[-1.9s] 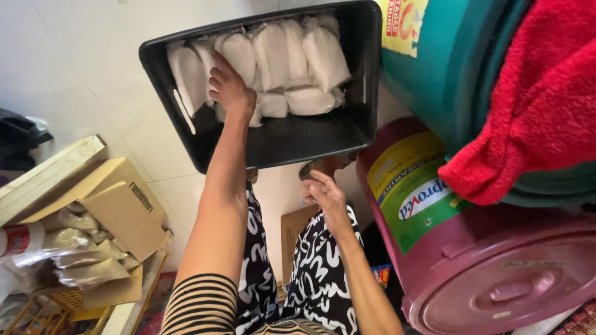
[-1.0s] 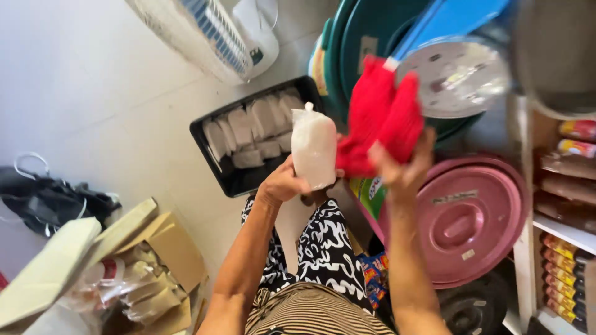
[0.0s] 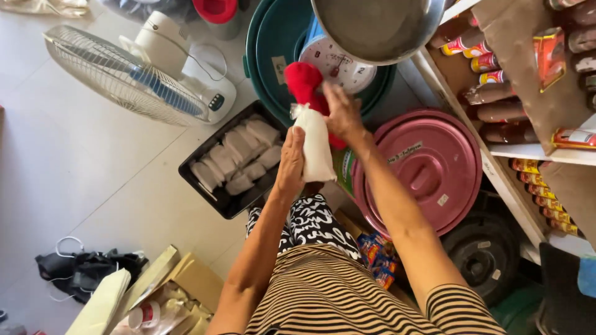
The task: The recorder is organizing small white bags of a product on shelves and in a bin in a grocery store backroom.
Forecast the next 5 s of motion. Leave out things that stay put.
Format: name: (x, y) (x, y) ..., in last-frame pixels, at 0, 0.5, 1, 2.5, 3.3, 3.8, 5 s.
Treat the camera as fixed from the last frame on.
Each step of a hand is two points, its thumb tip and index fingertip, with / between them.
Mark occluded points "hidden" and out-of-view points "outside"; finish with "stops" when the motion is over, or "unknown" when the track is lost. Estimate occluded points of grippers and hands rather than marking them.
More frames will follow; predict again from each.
small white bag: (314, 144) (352, 131) (402, 145) outside outside outside outside
red cloth: (309, 91) (316, 103) stops
left hand: (297, 131)/(311, 127) (369, 131)/(355, 108) (439, 132)/(439, 99) outside outside outside outside
right hand: (314, 111)/(326, 88) (349, 163)/(352, 142) (392, 171)/(395, 152) outside outside outside outside

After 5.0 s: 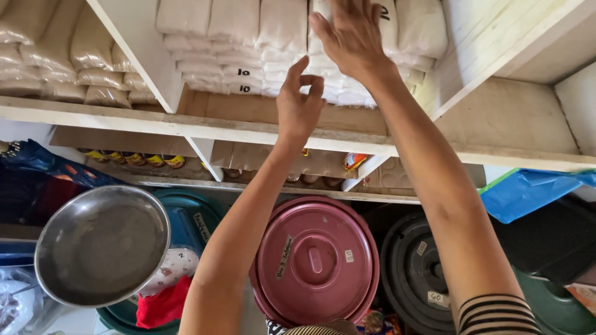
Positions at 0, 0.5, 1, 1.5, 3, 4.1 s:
small white bag: (329, 26) (305, 33) hidden hidden hidden hidden
left hand: (320, 82)/(308, 58) (283, 118)/(276, 95) (276, 155)/(272, 136) (239, 224)/(237, 208) outside outside
right hand: (314, 21)/outside (323, 67)/(344, 21) unknown

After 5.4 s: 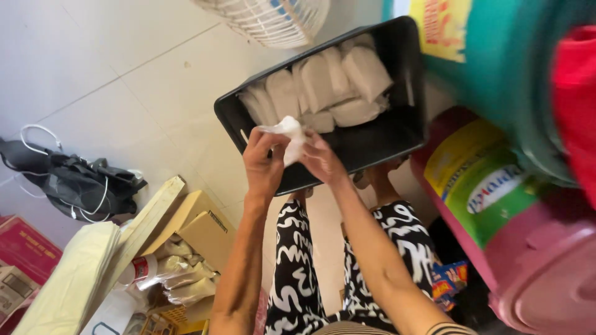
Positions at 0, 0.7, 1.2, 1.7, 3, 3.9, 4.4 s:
small white bag: (289, 140) outside hidden hidden hidden hidden hidden
left hand: (283, 144)/(286, 140) outside/(594, 330) unknown
right hand: (305, 147)/(296, 128) outside unknown

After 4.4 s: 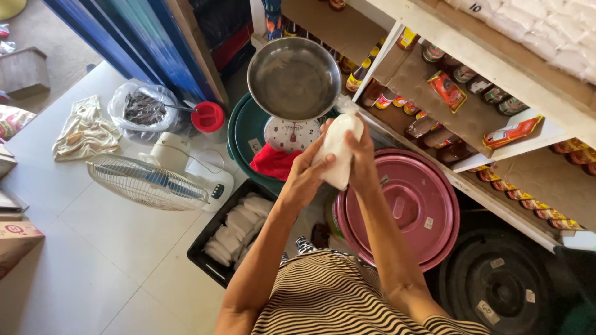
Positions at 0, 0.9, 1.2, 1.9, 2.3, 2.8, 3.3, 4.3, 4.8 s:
small white bag: (339, 149) (351, 137) (361, 138) (414, 123) (523, 52) outside outside outside outside
left hand: (335, 156)/(330, 130) (352, 165)/(330, 132) (365, 164)/(344, 132) (414, 142)/(404, 131) (504, 76)/(500, 67) outside outside (527, 27)/(535, 3) (460, 81)/(460, 66)
right hand: (350, 128)/(346, 115) (364, 122)/(360, 116) (366, 132)/(366, 119) (421, 113)/(421, 107) (546, 30)/(546, 24) outside unknown

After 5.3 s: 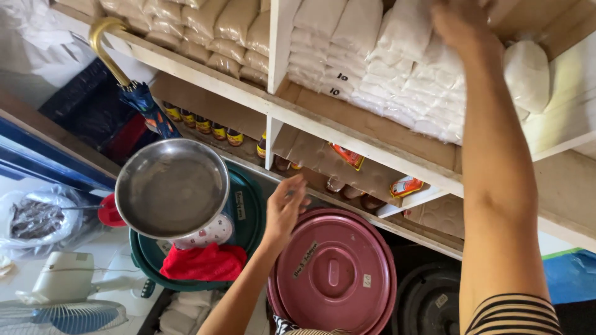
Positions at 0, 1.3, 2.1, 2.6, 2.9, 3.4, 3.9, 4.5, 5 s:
small white bag: (194, 293) (194, 293) (194, 293) (194, 293) (194, 293) (202, 314) (194, 333) outside outside
left hand: (300, 189)/(299, 178) (252, 287)/(250, 282) outside outside outside outside outside outside outside
right hand: outside (248, 246)/(236, 230) outside (182, 327)/(185, 326) (187, 326)/(194, 319) (175, 332)/(180, 328) outside outside outside

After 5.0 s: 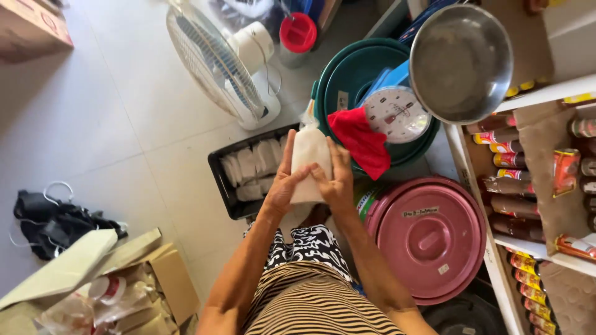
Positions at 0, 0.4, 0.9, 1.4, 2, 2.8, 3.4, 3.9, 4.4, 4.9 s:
small white bag: (310, 164) (343, 169) (347, 150) (356, 157) (351, 164) (359, 153) (361, 149) (369, 148) (373, 144) (395, 138)
left hand: (310, 169)/(293, 133) (348, 184)/(332, 137) (348, 154)/(342, 117) (376, 174)/(366, 121) (375, 198)/(378, 156) (387, 180)/(377, 138) (381, 162)/(384, 135) (393, 171)/(392, 136) (405, 183)/(400, 146) (435, 166)/(436, 139)
right hand: (313, 167)/(332, 138) (368, 170)/(364, 135) (402, 178)/(381, 127) (378, 160)/(380, 128) (384, 149)/(387, 127) (416, 182)/(407, 145) (389, 162)/(390, 138) (391, 151)/(401, 135) (437, 137)/(428, 129) (472, 156)/(456, 137)

